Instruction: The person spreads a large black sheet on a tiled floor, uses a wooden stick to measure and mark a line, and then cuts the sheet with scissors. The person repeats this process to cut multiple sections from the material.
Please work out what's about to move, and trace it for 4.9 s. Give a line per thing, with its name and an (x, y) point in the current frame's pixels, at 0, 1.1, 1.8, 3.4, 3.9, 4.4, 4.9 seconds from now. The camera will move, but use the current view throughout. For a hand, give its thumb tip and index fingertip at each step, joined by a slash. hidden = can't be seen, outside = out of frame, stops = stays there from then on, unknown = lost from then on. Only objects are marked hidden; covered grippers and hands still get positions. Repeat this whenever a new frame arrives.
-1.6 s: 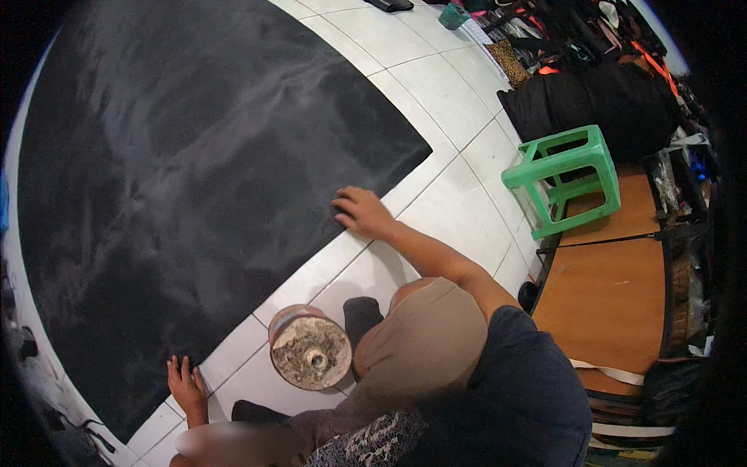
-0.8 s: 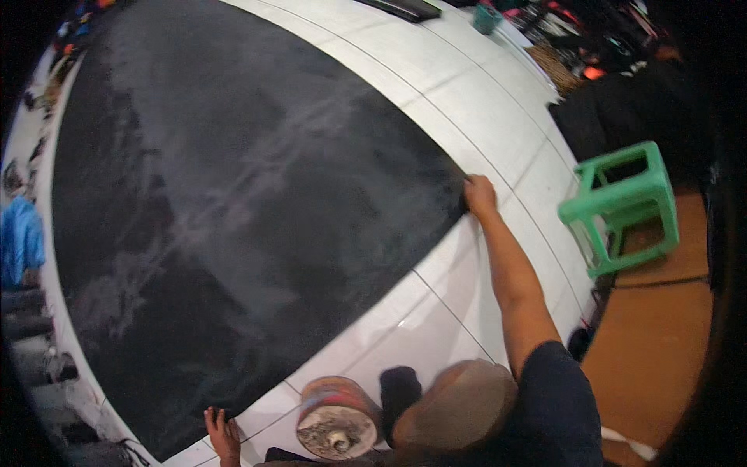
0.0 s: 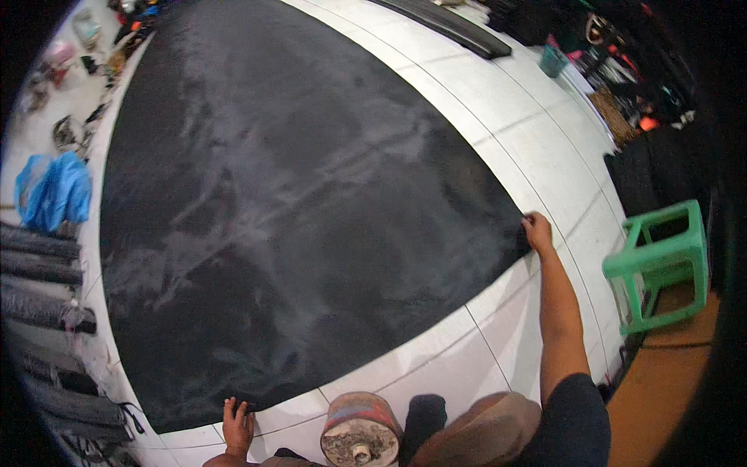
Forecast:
large black sheet: (286, 193) (278, 265) (185, 130) stops
concrete-filled can weight: (361, 432) (361, 432) (346, 416) (292, 348) stops
left hand: (250, 418)/(243, 407) (248, 412)/(240, 395) (261, 408)/(249, 392) (138, 449)/(152, 452) outside outside outside
right hand: (522, 220)/(526, 216) (472, 223)/(473, 207) (349, 429)/(356, 417) (666, 266)/(660, 271) (642, 75)/(648, 89) outside outside

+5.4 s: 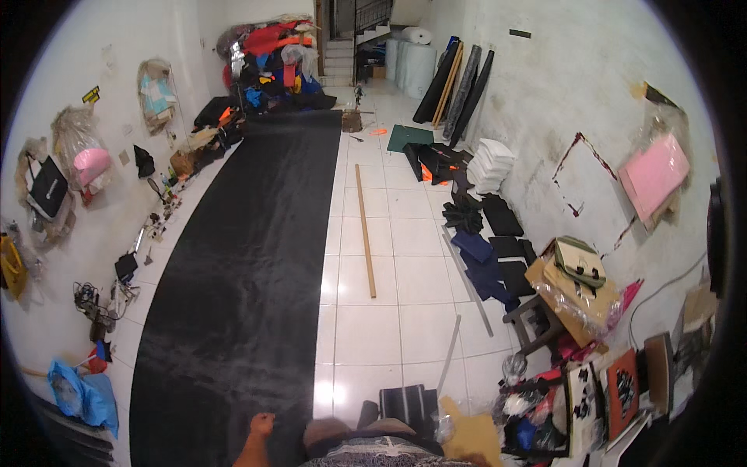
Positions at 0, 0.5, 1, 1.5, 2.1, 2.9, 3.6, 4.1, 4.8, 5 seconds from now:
large black sheet: (239, 292) (239, 292) (239, 292) (239, 292) (239, 292) (239, 292) (239, 292) (323, 157) stops
left hand: (277, 417)/(275, 418) (302, 331)/(298, 334) (347, 205)/(345, 209) (358, 200)/(353, 209) (376, 157)/(376, 164) (368, 111)/(366, 114) (346, 158)/(341, 158) (342, 178)/(335, 176) stops
right hand: (467, 451)/(469, 456) (455, 298)/(459, 302) (478, 255)/(481, 260) (447, 156)/(449, 158) (417, 123)/(418, 124) (373, 103)/(374, 105) (344, 141)/(340, 142) (344, 149)/(339, 150) stops

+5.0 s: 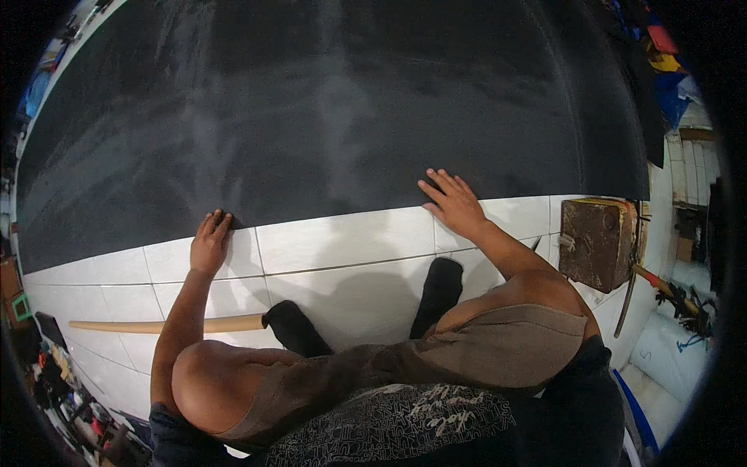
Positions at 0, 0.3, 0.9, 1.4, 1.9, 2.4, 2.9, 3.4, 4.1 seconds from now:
large black sheet: (286, 111) (132, 112) stops
long wooden stick: (158, 327) (158, 327) (158, 327) (140, 309) (145, 162) (165, 136) (129, 116) (107, 121) (93, 238)
left hand: (227, 232)/(226, 216) (234, 234)/(230, 218) (189, 251)/(177, 252) (169, 289)/(172, 299) (171, 156)/(171, 172) (168, 193)/(147, 203) (169, 196)/(148, 205) stops
right hand: (427, 206)/(423, 183) (429, 204)/(424, 183) (433, 212)/(427, 191) (426, 214)/(424, 190) (431, 211)/(431, 188) (406, 218)/(411, 184) (228, 141)/(227, 110) (151, 139)/(147, 118) (131, 216)/(119, 204)

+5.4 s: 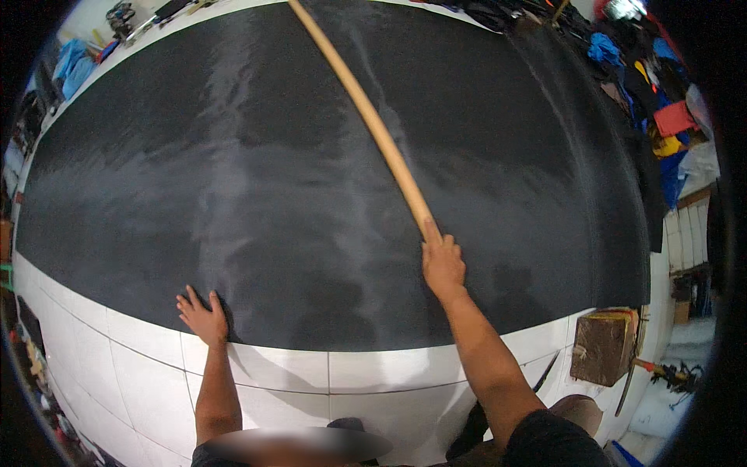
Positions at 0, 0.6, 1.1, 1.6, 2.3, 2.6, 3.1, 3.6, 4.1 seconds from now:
large black sheet: (298, 175) (298, 175) (298, 175) (298, 175) (298, 175) (298, 175) (298, 175) (298, 175) (392, 192)
long wooden stick: (371, 119) (541, 178) (251, 176) (189, 384) (161, 387) (157, 405) (275, 462) stops
black scissors: (544, 376) (544, 376) (544, 376) (544, 376) (544, 376) (544, 376) (544, 376) (549, 379) (535, 389)
left hand: (211, 294)/(187, 287) (231, 309)/(199, 304) (237, 309)/(204, 305) (233, 358)/(202, 366) (217, 375)/(183, 375) (205, 403)/(188, 397) (286, 305)/(282, 270) (462, 341)/(468, 314) (456, 339)/(457, 332)
right hand: (427, 248)/(432, 221) (518, 296)/(534, 277) (385, 281)/(381, 257) (337, 380)/(307, 376) (450, 336)/(456, 309) (502, 355)/(500, 333) (495, 315)/(498, 295) (510, 389)/(522, 384) (505, 411)/(512, 407)

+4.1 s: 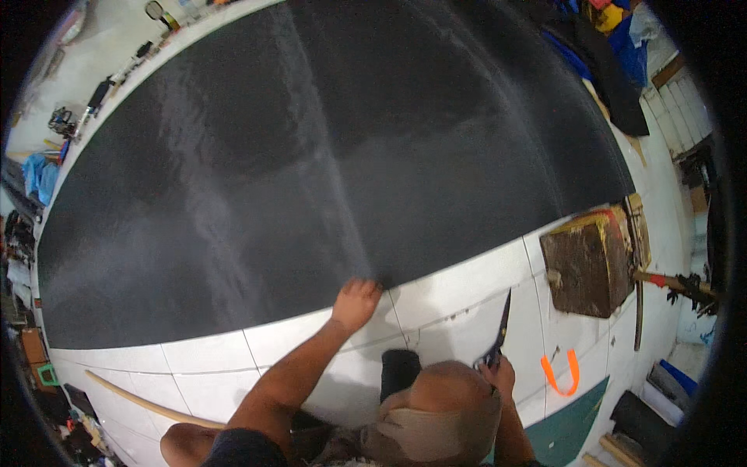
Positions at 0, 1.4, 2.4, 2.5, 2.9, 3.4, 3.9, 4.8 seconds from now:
large black sheet: (263, 181) (289, 203) (283, 201) (282, 200) (279, 192) (277, 183) (268, 185) (275, 197)
black scissors: (500, 339) (403, 323) (394, 301) (394, 300) (389, 283) (382, 255) (372, 228) (346, 144)
left hand: (373, 297)/(375, 289) (381, 293)/(380, 289) (380, 299)/(379, 290) (379, 302)/(379, 290) (380, 313)/(376, 290) (378, 320)/(375, 290) (379, 322)/(377, 289) (387, 318)/(389, 291)
right hand: (477, 368)/(489, 360) (395, 352)/(404, 356) (391, 330)/(401, 339) (390, 329)/(401, 338) (383, 308)/(395, 317) (373, 276)/(383, 291) (364, 250)/(378, 266) (342, 177)/(357, 196)

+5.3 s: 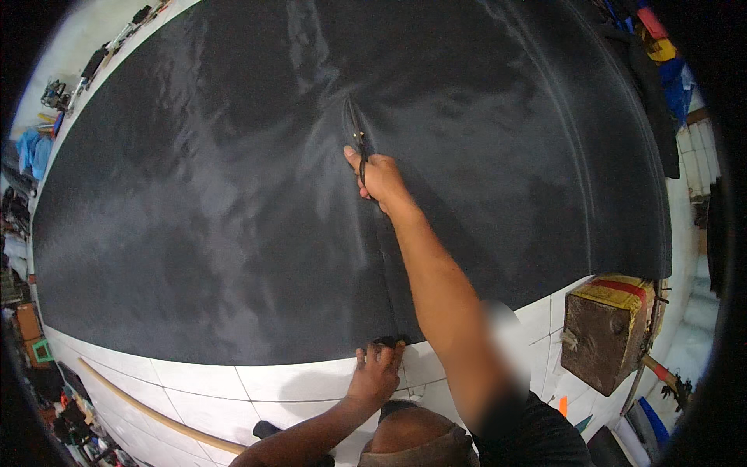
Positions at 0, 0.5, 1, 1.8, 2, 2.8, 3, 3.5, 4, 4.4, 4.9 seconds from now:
large black sheet: (268, 187) (260, 176) (269, 163) stops
black scissors: (358, 140) (346, 103) (351, 102) (340, 73) (336, 57) (325, 18) (327, 16) (326, 16) (324, 10) outside outside
left hand: (392, 372)/(398, 342) (396, 375)/(399, 339) (363, 183)/(334, 152) (363, 202)/(336, 173) (365, 203)/(339, 177) (360, 180)/(333, 163) (310, 46)/(296, 40) (307, 32)/(294, 25) (312, 53)/(298, 44) (314, 58)/(300, 49) (319, 61)/(304, 51)
right hand: (345, 150)/(358, 178) (332, 109)/(344, 137) (338, 114)/(349, 140) (330, 84)/(344, 106) (326, 64)/(340, 86) (316, 24)/(329, 39) (317, 23)/(328, 37) (323, 20)/(329, 38) (319, 14)/(327, 30) outside/(320, 14) outside

